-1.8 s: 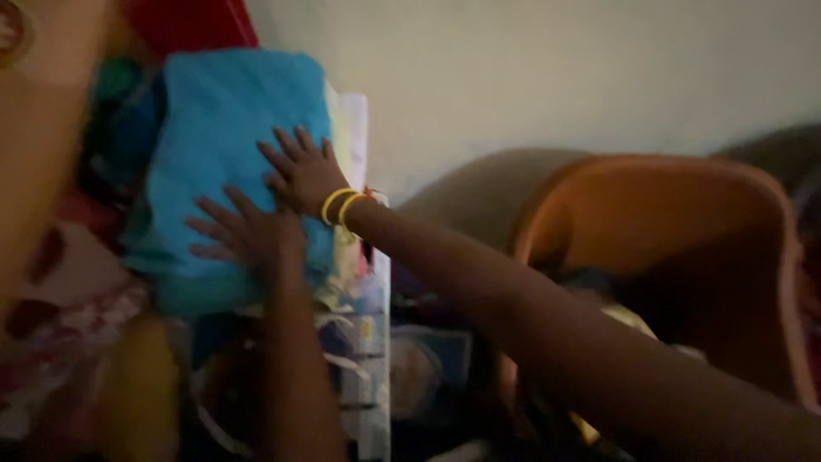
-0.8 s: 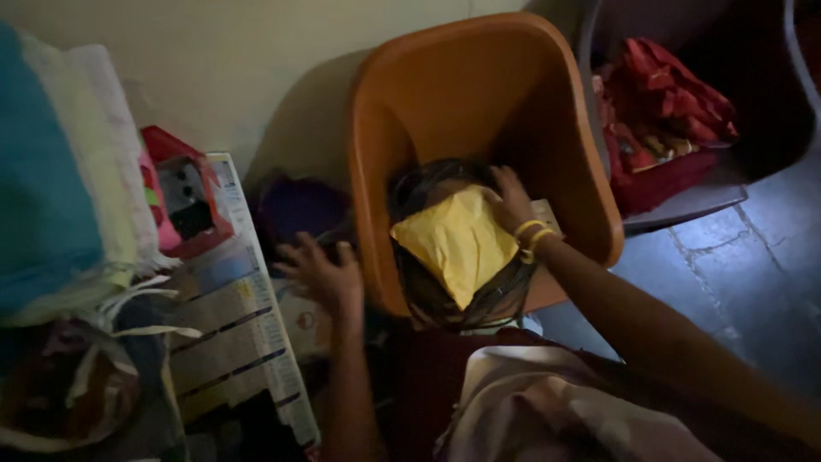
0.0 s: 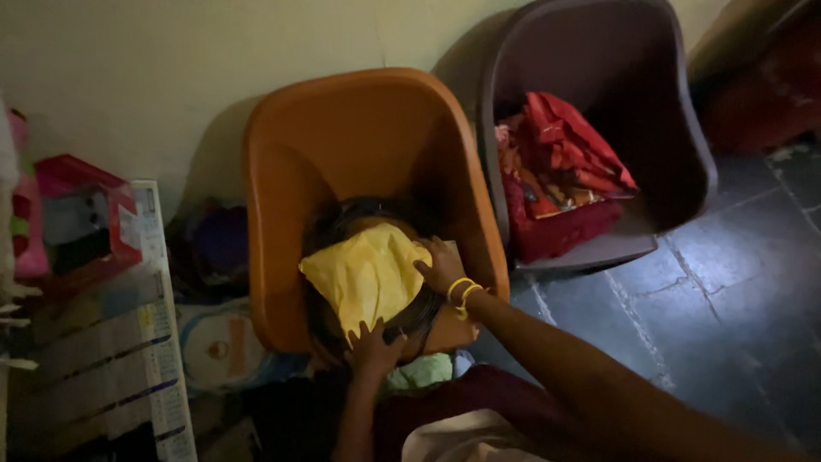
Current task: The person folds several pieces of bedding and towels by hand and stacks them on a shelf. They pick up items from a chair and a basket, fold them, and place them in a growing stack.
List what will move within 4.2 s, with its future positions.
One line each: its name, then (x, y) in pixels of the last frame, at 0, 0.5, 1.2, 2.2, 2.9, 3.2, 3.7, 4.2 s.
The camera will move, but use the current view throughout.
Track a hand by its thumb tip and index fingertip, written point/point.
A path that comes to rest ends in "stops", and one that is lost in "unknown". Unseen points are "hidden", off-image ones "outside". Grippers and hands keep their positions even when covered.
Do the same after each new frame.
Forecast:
red polka-dot cloth: (573, 144) (573, 144) (566, 148) (563, 145) (515, 440) outside outside outside
left hand: (404, 338)/(379, 318) (460, 329)/(433, 301) (587, 264)/(558, 248) (652, 234)/(597, 213) outside outside outside outside
right hand: (416, 264)/(421, 239) (473, 264)/(481, 239) (593, 223)/(623, 175) (613, 144)/(621, 134) (602, 432)/(535, 391) outside outside outside

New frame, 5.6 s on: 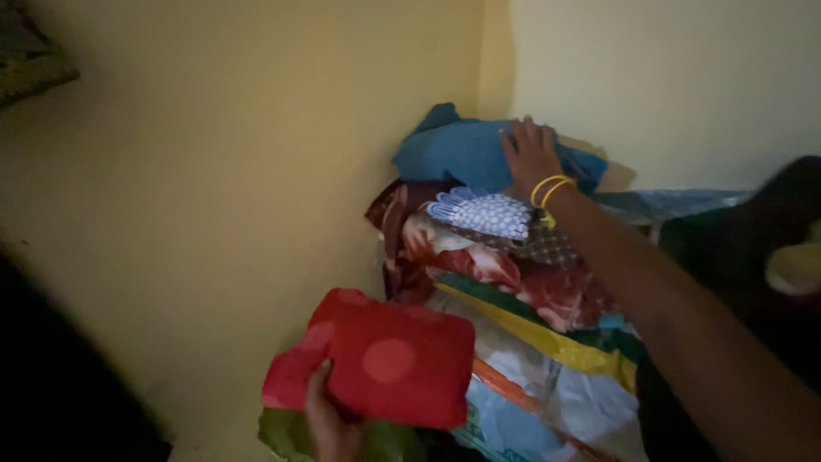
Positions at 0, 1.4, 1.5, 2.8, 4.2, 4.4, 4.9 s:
red polka-dot cloth: (378, 359) (470, 88) (500, 106) (476, 138) (481, 161) stops
dark teal folded sheet: (485, 154) (467, 195) (457, 190) (436, 185) stops
left hand: (327, 365)/(335, 349) (397, 75)/(415, 68) (436, 111)/(448, 106) (421, 206)/(408, 222) (427, 225)/(419, 249) (426, 227)/(427, 249) (426, 278)/(409, 276)
right hand: (510, 195)/(505, 133) (461, 251)/(458, 219) (458, 248)/(460, 215) (452, 199)/(477, 157) (491, 321)/(516, 285) (501, 327)/(520, 293) (483, 368)/(514, 322)

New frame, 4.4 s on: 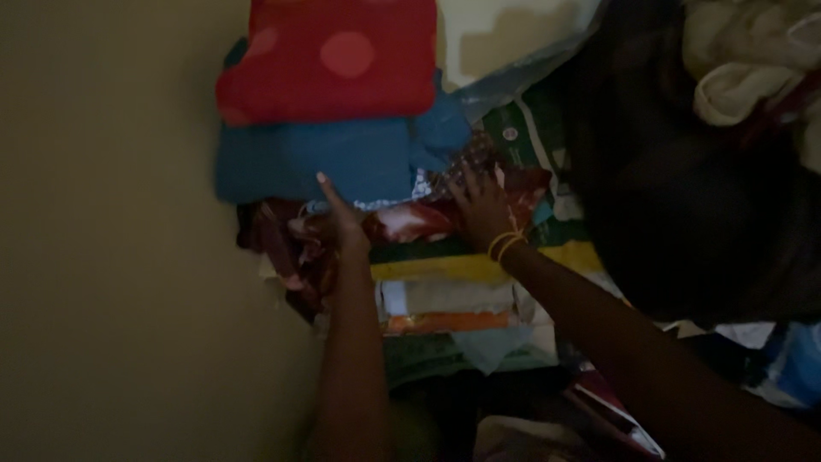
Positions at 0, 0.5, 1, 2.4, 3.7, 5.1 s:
left hand: (318, 178)/(329, 192) (354, 226)/(331, 232) (527, 271)/(496, 246) outside outside outside
right hand: (452, 222)/(452, 181) (462, 269)/(464, 213) (547, 309)/(549, 261) outside outside outside

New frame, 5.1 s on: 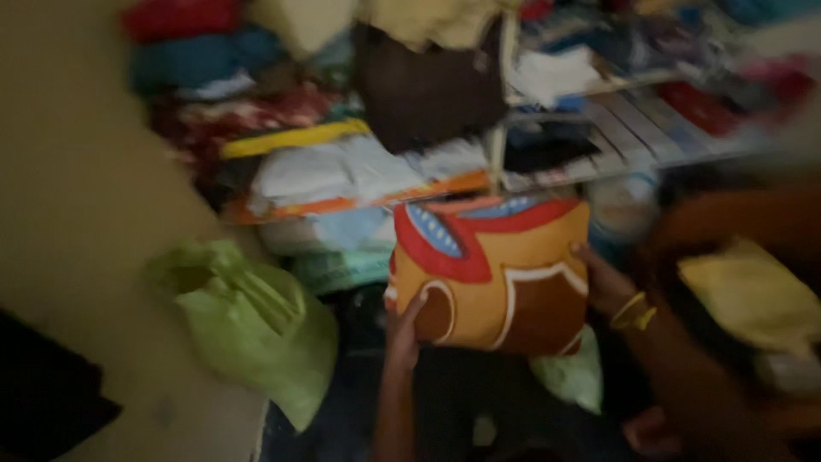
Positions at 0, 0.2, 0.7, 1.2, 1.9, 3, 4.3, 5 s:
red polka-dot cloth: (182, 18) (182, 18) (182, 18) (182, 18) outside outside outside (296, 10)
orange cartoon-print blanket: (490, 273) (423, 261) (295, 138) outside outside outside outside hidden
left hand: (425, 296)/(412, 277) (359, 279)/(350, 267) (224, 190)/(225, 178) (231, 40)/(219, 33) outside outside outside (281, 27)/(274, 7)
right hand: (576, 247)/(555, 240) (494, 228)/(475, 226) (373, 117)/(365, 126) outside outside outside outside (278, 8)/outside

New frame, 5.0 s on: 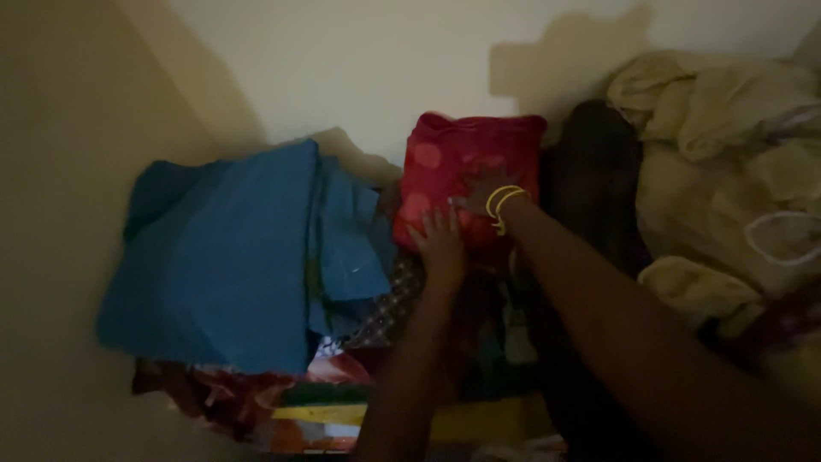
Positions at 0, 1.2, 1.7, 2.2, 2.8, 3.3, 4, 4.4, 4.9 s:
red polka-dot cloth: (468, 180) (508, 158) stops
left hand: (456, 236)/(450, 207) (627, 310)/(589, 261) outside unknown
right hand: (452, 203)/(463, 176) (571, 307)/(581, 254) outside unknown

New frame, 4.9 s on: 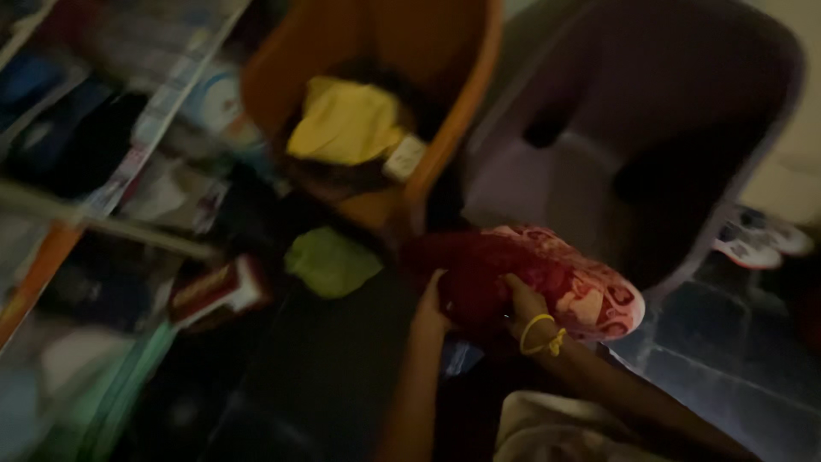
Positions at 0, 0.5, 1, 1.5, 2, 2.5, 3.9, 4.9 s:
maroon and pink paisley blanket: (520, 280) (290, 348) outside outside hidden outside outside outside
left hand: (444, 264)/(446, 275) (278, 369)/(267, 362) outside unknown
right hand: (506, 273)/(497, 273) (351, 338)/(328, 348) outside outside outside outside outside outside

